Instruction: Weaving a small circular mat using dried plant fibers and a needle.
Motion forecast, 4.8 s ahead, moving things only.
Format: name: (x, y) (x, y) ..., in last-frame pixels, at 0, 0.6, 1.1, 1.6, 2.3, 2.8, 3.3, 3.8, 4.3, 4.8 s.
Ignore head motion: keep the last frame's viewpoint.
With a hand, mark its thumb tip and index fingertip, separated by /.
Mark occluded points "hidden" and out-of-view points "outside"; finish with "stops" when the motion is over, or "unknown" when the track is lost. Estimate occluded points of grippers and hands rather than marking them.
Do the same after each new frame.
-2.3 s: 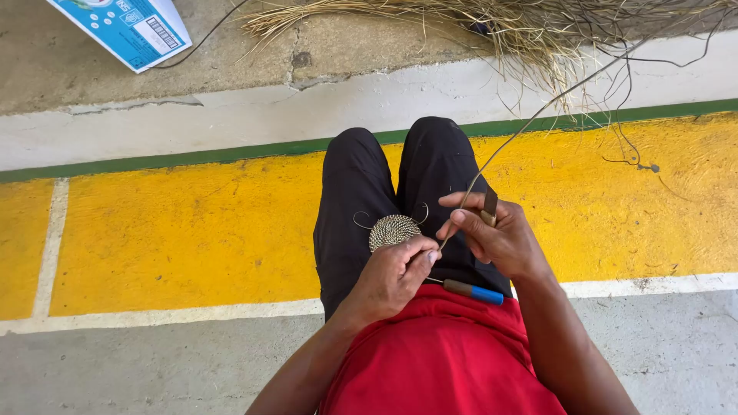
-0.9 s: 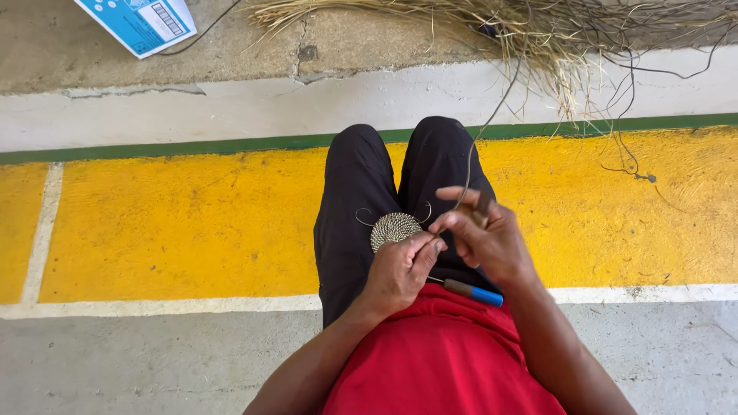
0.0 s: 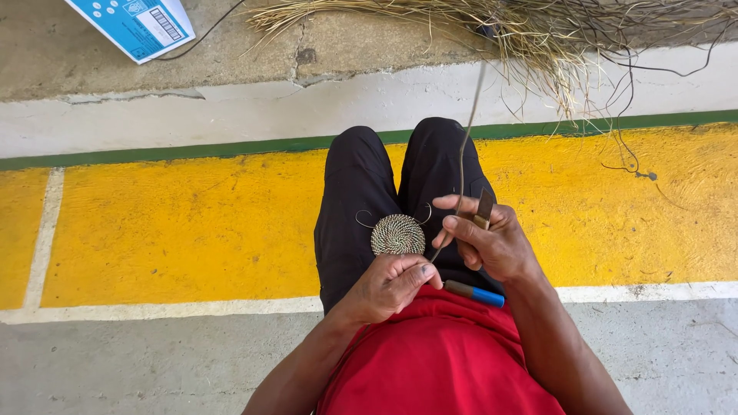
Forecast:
wooden-handled knife: (483, 216) (493, 211) (494, 212) (499, 208) (498, 206) (508, 203) (549, 186) (515, 201) (522, 195) (588, 164)
long dark plant fiber strand: (464, 150) (450, 133) (457, 153) (492, 159) (483, 166) (492, 160) (504, 192) (513, 148) (505, 163) (531, 165)
left hand: (427, 265)/(436, 289) (420, 274)/(425, 303) (441, 266)/(443, 262) (424, 273)/(429, 262) (413, 273)/(425, 282) (409, 274)/(425, 287) (410, 282)/(425, 294) (412, 282)/(417, 270) (406, 277)/(418, 277) (390, 274)/(402, 280)
right hand: (452, 219)/(440, 204) (466, 211)/(448, 197) (464, 209)/(452, 200) (469, 208)/(457, 193) (469, 202)/(453, 188) (481, 198)/(466, 179) (538, 159)/(528, 146) (484, 192)/(471, 184) (495, 185)/(479, 178) (577, 130)/(562, 119)

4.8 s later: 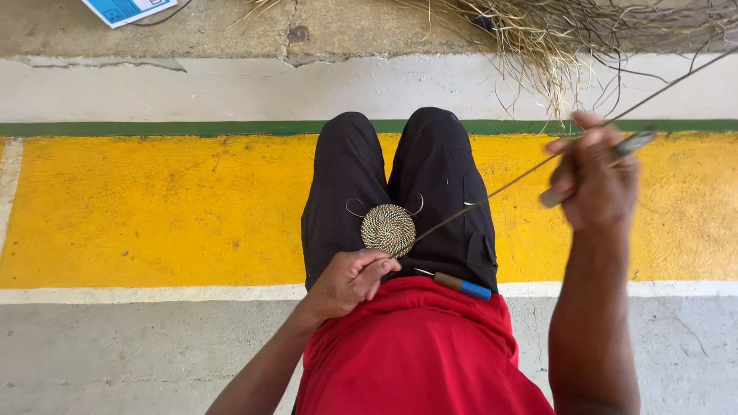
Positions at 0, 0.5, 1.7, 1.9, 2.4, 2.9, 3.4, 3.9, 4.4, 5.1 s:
wooden-handled knife: (597, 167) (531, 188) (474, 218) (478, 229) (480, 225) (454, 229) (451, 266) (477, 226) (490, 218) (443, 228)
long dark plant fiber strand: (542, 164) (517, 160) (499, 146) (507, 155) (501, 152) (486, 105) (205, 156) (339, 249) (427, 215) (425, 228)
left hand: (387, 262)/(397, 269) (416, 259)/(425, 267) (416, 259)/(419, 246) (415, 268)/(417, 253) (412, 264)/(415, 255) (412, 249)/(407, 241) (357, 222)/(365, 214) (384, 280)/(392, 280) (420, 228)/(418, 225) (422, 234)/(426, 234)
right hand: (591, 132)/(576, 119) (506, 173)/(492, 165) (446, 215)/(435, 210) (451, 228)/(441, 224) (451, 220)/(439, 216) (426, 226)/(417, 216) (420, 262)/(412, 258) (446, 225)/(448, 225) (466, 213)/(464, 207) (433, 237)/(455, 199)

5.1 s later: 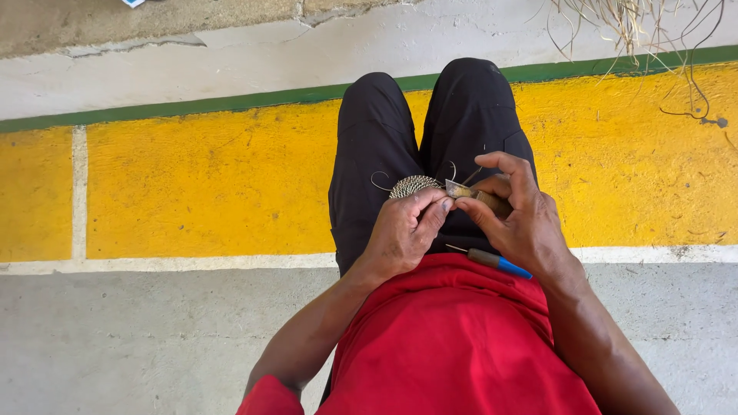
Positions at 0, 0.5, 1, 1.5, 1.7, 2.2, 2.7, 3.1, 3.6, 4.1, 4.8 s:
wooden-handled knife: (473, 195) (470, 192) (473, 190) (476, 187) (479, 189) (525, 184) (474, 213) (479, 204) (475, 215) (478, 217) (484, 208)
long dark plant fiber strand: (452, 196) (449, 198) (445, 198) (445, 199) (446, 200) (448, 197) (449, 205) (446, 210) stops
left hand: (447, 203)/(454, 202) (445, 204)/(449, 205) (441, 207)/(446, 208) (440, 209)/(445, 208) (440, 212)/(444, 210) (439, 211)/(441, 207) (441, 216)/(447, 213) (439, 218)/(447, 213) (436, 225)/(448, 214) stops
right hand: (461, 205)/(487, 161) (458, 202)/(475, 162) (459, 202)/(470, 165) (463, 202)/(470, 166) (467, 202)/(471, 167) (514, 194)/(528, 155) (461, 226)/(471, 185) (474, 208)/(476, 181) (464, 227)/(478, 188) (466, 231)/(475, 195) (472, 223)/(472, 190)

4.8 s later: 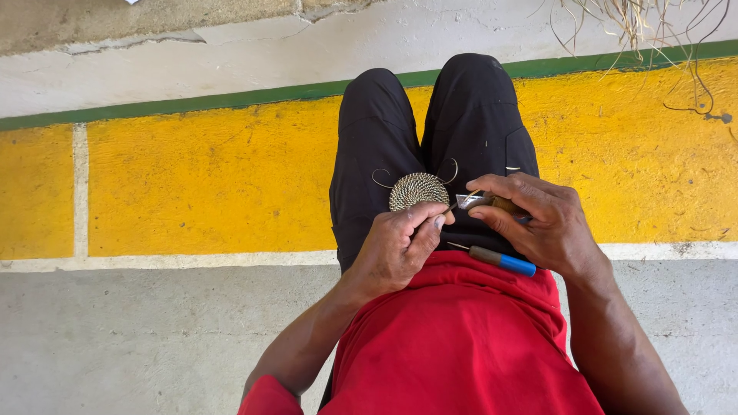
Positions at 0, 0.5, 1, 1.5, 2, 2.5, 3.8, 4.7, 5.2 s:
small round woven mat: (419, 193) (419, 193) (419, 193) (419, 193) (419, 193) (419, 193) (419, 193) (444, 171) (433, 197)
wooden-handled knife: (488, 202) (519, 179) (479, 201) (469, 197) (498, 168) (507, 38) hidden outside outside
long dark plant fiber strand: (449, 210) (450, 207) (446, 208) (441, 207) (443, 203) (419, 185) (282, 258) (363, 193) (284, 228)
left hand: (440, 224)/(450, 214) (435, 224)/(446, 215) (437, 219)/(448, 214) (435, 219)/(446, 214) (428, 218)/(438, 207) (406, 198)/(414, 189) (398, 169)/(401, 166) (404, 184)/(402, 162) (409, 208)/(410, 193)
right hand: (475, 217)/(475, 184) (506, 188)/(508, 169) (467, 216)/(475, 182) (466, 208)/(468, 176) (498, 177)/(500, 154) (510, 60)/(513, 45) (491, 133)/(489, 136) (453, 189)/(444, 176) (446, 205)/(432, 186)

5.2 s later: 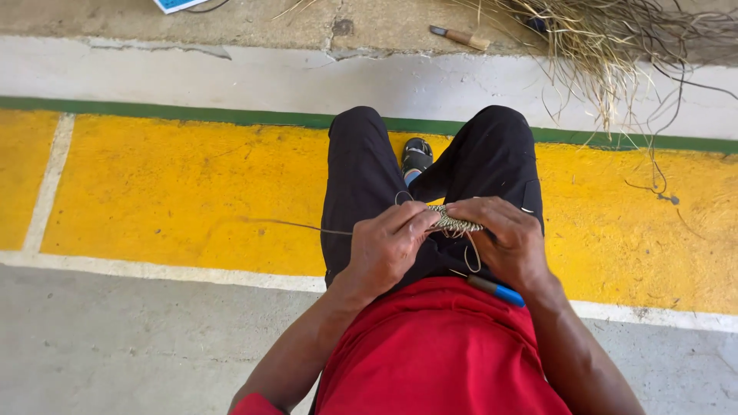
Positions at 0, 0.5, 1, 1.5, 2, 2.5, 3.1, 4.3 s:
small round woven mat: (453, 221) (452, 229) (444, 238) (442, 235) (437, 239) (427, 244) (432, 261) (442, 261)
long dark plant fiber strand: (317, 228) (308, 206) (301, 224) (309, 225) (304, 229) (289, 252) (304, 244) (242, 245)
left hand: (432, 228)/(438, 214) (434, 231)/(436, 219) (434, 221)/(435, 207) (437, 230)/(434, 221) (439, 228)/(431, 224) (420, 234)/(423, 224) (419, 230)/(426, 222) (430, 252)/(431, 243)
right hand: (460, 232)/(452, 212) (462, 234)/(457, 222) (459, 244)/(457, 233) (459, 240)/(459, 229) (477, 226)/(480, 200) (457, 258)/(452, 246) (450, 253)/(449, 242) (439, 236)/(432, 229)

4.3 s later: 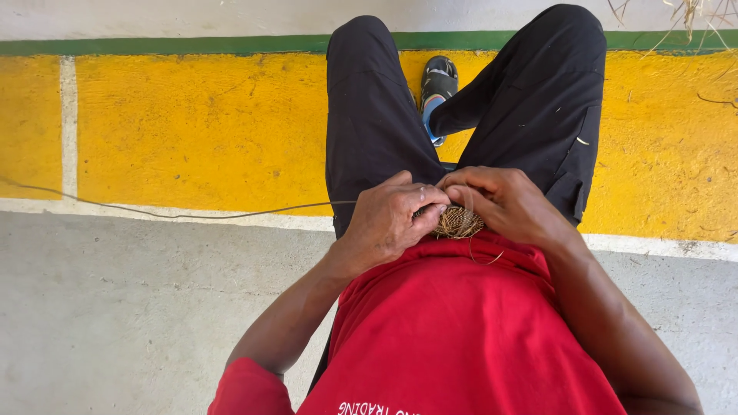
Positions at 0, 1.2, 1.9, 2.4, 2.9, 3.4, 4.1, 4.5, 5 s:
small round woven mat: (458, 220) (441, 216) (445, 219) (445, 220) (453, 222) (454, 227) (457, 223) stops
long dark plant fiber strand: (231, 216) (271, 231) (284, 217) (263, 214) (272, 211) (295, 200) (296, 205) (279, 229) (285, 218)
left hand: (444, 211)/(445, 201) (432, 193)/(444, 186) (440, 197)/(453, 191) (441, 197)/(454, 193) (442, 207)/(458, 198) (440, 214)/(458, 203) (444, 207)/(450, 200) (444, 205)/(440, 203) (443, 203)/(448, 196)
right hand: (455, 192)/(447, 182) (455, 249)/(439, 230) (488, 210)/(490, 191) (463, 204)/(464, 194) (477, 198)/(469, 189) (487, 146)/(485, 142) (454, 137)/(476, 150) (478, 146)/(501, 173) (462, 206)/(461, 200)

